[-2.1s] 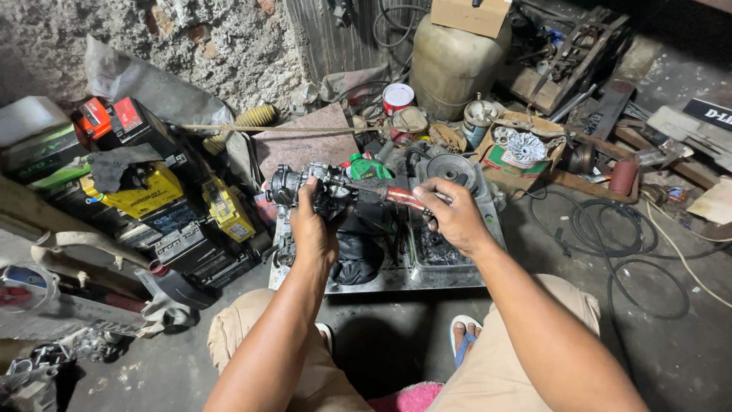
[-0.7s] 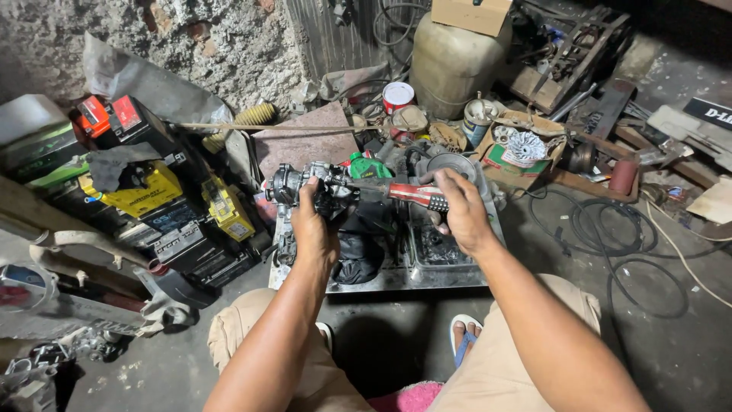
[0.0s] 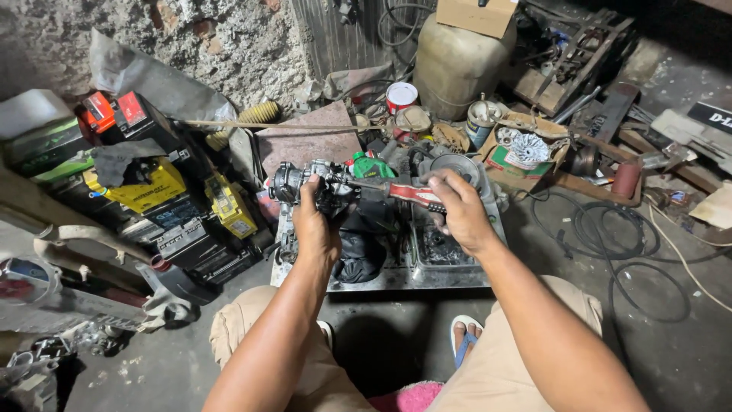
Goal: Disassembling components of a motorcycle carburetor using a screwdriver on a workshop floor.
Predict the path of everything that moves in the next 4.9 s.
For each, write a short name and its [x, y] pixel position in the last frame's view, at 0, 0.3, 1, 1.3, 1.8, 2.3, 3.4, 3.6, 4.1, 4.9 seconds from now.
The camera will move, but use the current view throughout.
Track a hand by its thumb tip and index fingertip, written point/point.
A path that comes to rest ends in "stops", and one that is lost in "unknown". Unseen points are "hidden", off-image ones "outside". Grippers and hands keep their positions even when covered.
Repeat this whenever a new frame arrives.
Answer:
right hand: [436, 178]/[423, 177] [430, 182]/[430, 173] [434, 175]/[425, 174] [427, 181]/[425, 169] [436, 177]/[425, 173] [427, 187]/[426, 176] [421, 190]/[418, 186] stops

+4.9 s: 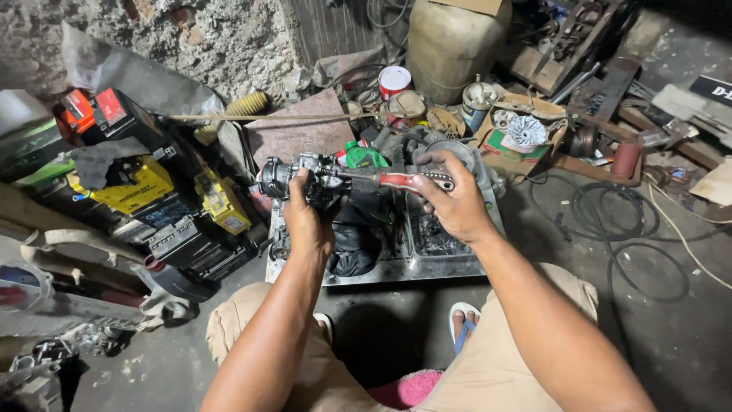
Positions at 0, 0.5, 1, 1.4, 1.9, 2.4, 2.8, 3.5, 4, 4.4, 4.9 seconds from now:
right hand: [417, 178]/[419, 163] [431, 167]/[422, 166] [433, 163]/[423, 163] [436, 164]/[428, 161] [433, 165]/[427, 161] [431, 166]/[426, 159] [424, 175]/[428, 157] [432, 164]/[421, 161] [432, 166]/[420, 163] [423, 174]/[421, 161] [413, 183]/[421, 158]

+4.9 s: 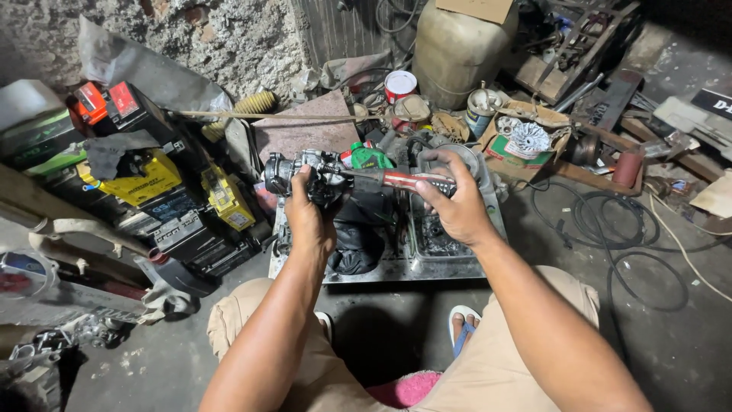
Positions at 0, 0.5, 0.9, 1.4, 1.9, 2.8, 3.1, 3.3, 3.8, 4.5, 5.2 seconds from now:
right hand: [417, 183]/[425, 158] [420, 181]/[429, 151] [429, 170]/[419, 165] [419, 179]/[420, 165] [420, 177]/[422, 163] [430, 172]/[419, 166] [414, 183]/[424, 159] [424, 173]/[416, 171] [427, 170]/[424, 167] [422, 172]/[417, 166] [437, 165]/[421, 163]

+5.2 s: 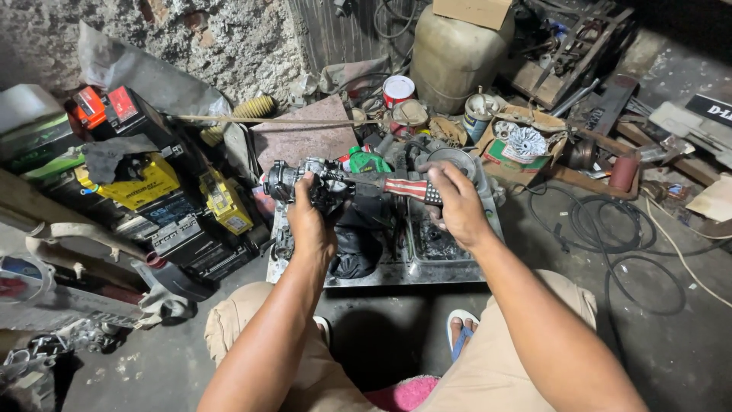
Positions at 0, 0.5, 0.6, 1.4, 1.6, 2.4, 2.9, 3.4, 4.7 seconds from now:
right hand: [436, 170]/[420, 167] [438, 168]/[423, 164] [427, 177]/[423, 160] [432, 175]/[418, 172] [419, 187]/[426, 165] [433, 172]/[423, 167] stops

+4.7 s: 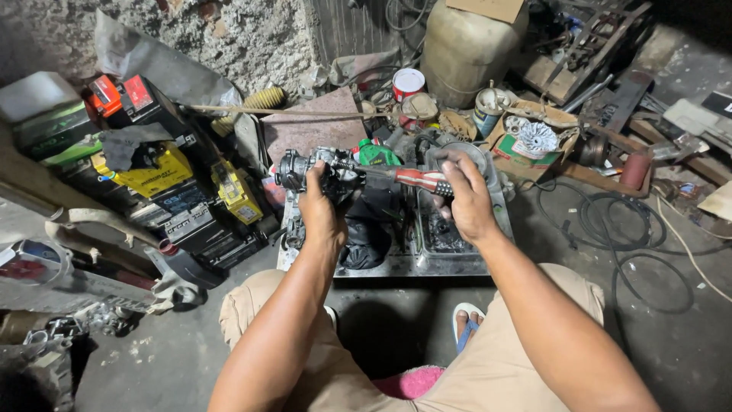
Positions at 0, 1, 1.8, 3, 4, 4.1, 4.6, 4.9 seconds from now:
right hand: [447, 163]/[436, 155] [432, 180]/[436, 158] [440, 173]/[442, 156] [442, 173]/[444, 156] [443, 167]/[433, 162] [444, 167]/[435, 159] [437, 171]/[433, 158] [445, 168]/[429, 167]

